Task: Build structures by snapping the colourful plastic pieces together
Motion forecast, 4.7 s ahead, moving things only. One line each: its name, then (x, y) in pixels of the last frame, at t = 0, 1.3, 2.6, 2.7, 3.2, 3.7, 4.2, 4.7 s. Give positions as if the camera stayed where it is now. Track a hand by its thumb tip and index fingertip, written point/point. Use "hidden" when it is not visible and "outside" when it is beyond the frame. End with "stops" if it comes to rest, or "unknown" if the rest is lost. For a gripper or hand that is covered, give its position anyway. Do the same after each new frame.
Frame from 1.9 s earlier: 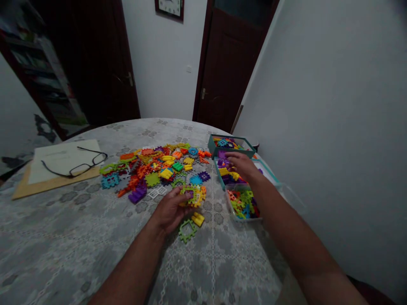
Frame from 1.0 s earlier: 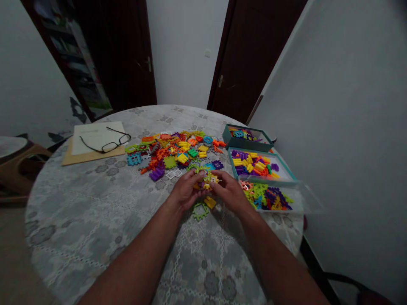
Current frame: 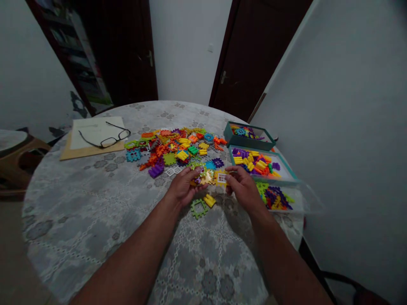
yellow window tile: (221, 178) (213, 177) (253, 137) (255, 134) stops
green window tile: (207, 176) hidden hidden hidden (211, 174) (214, 176) (221, 174) (252, 131)
small purple toothed piece: hidden hidden (200, 184) (201, 185) (204, 190) (200, 183) (208, 184) (208, 180)
left hand: (203, 169)/(199, 170) (207, 172)/(203, 173) (203, 171)/(202, 174) (205, 172)/(204, 175) (211, 177)/(210, 181) (202, 177)/(204, 174) (209, 181)/(206, 174) (209, 178)/(205, 175)
right hand: (225, 177)/(224, 173) (212, 185)/(210, 173) (240, 140)/(238, 136) (230, 151)/(227, 148) (214, 181)/(212, 169) (219, 178)/(218, 173) (228, 174)/(225, 173) (247, 133)/(247, 127)

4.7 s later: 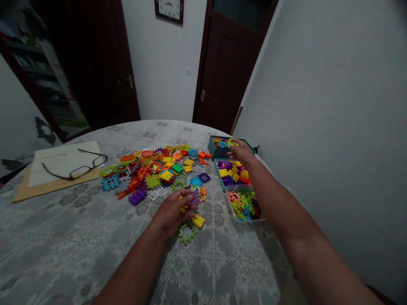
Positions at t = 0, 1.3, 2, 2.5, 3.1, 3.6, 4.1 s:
yellow ridged block: (198, 221) (198, 221) (198, 221) (198, 221) (198, 221) (198, 222) (236, 173)
yellow ridged block: (183, 204) (184, 200) (193, 203) (204, 195) hidden hidden hidden
left hand: (196, 197)/(192, 194) (184, 195)/(190, 187) (198, 192)/(195, 197) (194, 190)/(194, 197) (179, 190)/(178, 192) (179, 190)/(179, 191) (173, 189)/(173, 189)
right hand: (229, 147)/(227, 141) (252, 185)/(248, 179) (197, 209)/(195, 207) (210, 199)/(208, 196) (225, 186)/(223, 182) (200, 226)/(194, 219) (237, 175)/(235, 168)

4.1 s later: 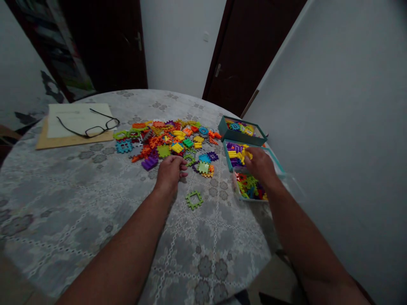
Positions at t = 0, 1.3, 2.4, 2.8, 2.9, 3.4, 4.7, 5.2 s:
green square frame piece: (189, 158) (186, 161) (204, 172) (205, 172) (204, 171) (207, 166) hidden hidden
light blue gear piece: (204, 158) (203, 160) (201, 182) (201, 178) (201, 177) (202, 173) (189, 178) (187, 174)
left hand: (184, 160)/(183, 160) (190, 164)/(187, 158) (200, 188)/(203, 176) (199, 181)/(203, 176) (199, 178)/(203, 175) (198, 173)/(200, 174) (190, 184)/(190, 175) (192, 178)/(191, 171)
right hand: (247, 157)/(244, 151) (205, 156)/(206, 153) (210, 174)/(205, 168) (210, 165)/(208, 162) (210, 165)/(206, 163) (208, 167)/(207, 163) (200, 202)/(193, 198) (201, 202)/(193, 198)

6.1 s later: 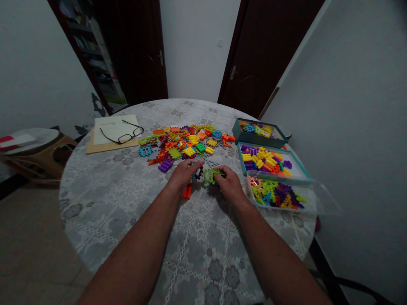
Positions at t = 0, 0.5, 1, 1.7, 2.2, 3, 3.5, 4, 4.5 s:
green square frame piece: (211, 176) (217, 170) (223, 168) (223, 168) (220, 177) (229, 167) (250, 126) hidden hidden
light blue gear piece: (199, 173) (204, 171) (203, 184) (206, 185) (198, 176) (196, 174) (195, 174) (198, 177) (197, 178)
dark purple gear piece: hidden hidden (217, 178) (216, 177) (206, 166) (200, 161) (199, 161) (202, 165) (200, 165)
yellow gear piece: hidden hidden (200, 186) (202, 187) (195, 179) (194, 178) (192, 178) stops
left hand: (205, 160)/(201, 168) (218, 174)/(213, 171) (218, 171)/(215, 169) (216, 174)/(214, 169) (203, 165)/(200, 163) (197, 163)/(199, 160) (196, 164)/(197, 160) stops
right hand: (215, 175)/(213, 172) (215, 172)/(214, 167) (224, 167)/(221, 165) (224, 164)/(224, 161) (218, 176)/(216, 177) (233, 168)/(232, 165) (252, 129)/(252, 123) (246, 141)/(243, 134) (246, 126)/(245, 130)

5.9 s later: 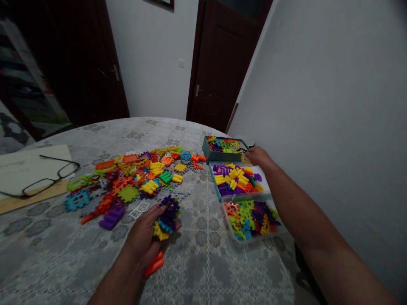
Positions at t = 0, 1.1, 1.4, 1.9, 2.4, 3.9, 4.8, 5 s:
green square frame piece: hidden hidden hidden hidden (184, 213) (176, 208) (218, 147) hidden
light blue gear piece: (165, 226) (166, 229) (167, 228) (166, 230) (169, 233) (164, 230) (167, 229) (166, 227)
dark purple gear piece: (170, 208) (171, 209) (172, 208) (180, 205) (190, 202) hidden hidden hidden
yellow gear piece: (161, 232) (161, 233) (162, 234) (162, 236) (165, 240) (161, 235) (163, 233) (162, 232)
left hand: (168, 209)/(167, 204) (168, 209)/(166, 205) (169, 207)/(167, 205) (175, 205)/(176, 208) (183, 217)/(181, 204) (172, 209)/(167, 211) (169, 213)/(172, 205) (170, 211)/(172, 203)
right hand: (245, 155)/(245, 156) (230, 147)/(230, 150) (206, 172)/(203, 173) (180, 209)/(179, 202) (190, 204)/(190, 201) unknown

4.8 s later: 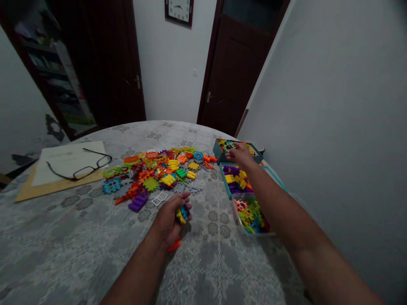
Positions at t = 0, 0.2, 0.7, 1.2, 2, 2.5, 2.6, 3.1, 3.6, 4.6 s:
light blue gear piece: (184, 213) (183, 212) (185, 221) (187, 209) (200, 204) (199, 203) (200, 203) (199, 203) (201, 201) (207, 208)
purple window tile: hidden hidden (194, 203) (201, 198) (207, 199) (208, 197) (207, 195) (230, 168) hidden hidden
yellow gear piece: (181, 217) (180, 215) (182, 224) (184, 212) (193, 207) (192, 206) (192, 205) (193, 205) (194, 203) (200, 205)
lime green gear piece: hidden hidden hidden (181, 213) (187, 211) (188, 212) (188, 210) (188, 209) (189, 206) (196, 214)
left hand: (186, 200)/(188, 194) (187, 199)/(188, 192) (192, 193)/(193, 198) (184, 203)/(185, 193) (190, 193)/(191, 196) (194, 201)/(192, 197) (194, 201)/(191, 197) (192, 200)/(191, 193) (193, 201)/(191, 192) (200, 207)/(202, 195)
right hand: (228, 152)/(230, 145) (227, 152)/(228, 146) (192, 207)/(190, 201) (204, 198)/(204, 189) (202, 203)/(203, 191) (205, 200)/(206, 188) (207, 196)/(207, 187) (231, 168)/(233, 165) (226, 167)/(226, 165) (203, 210)/(203, 203)

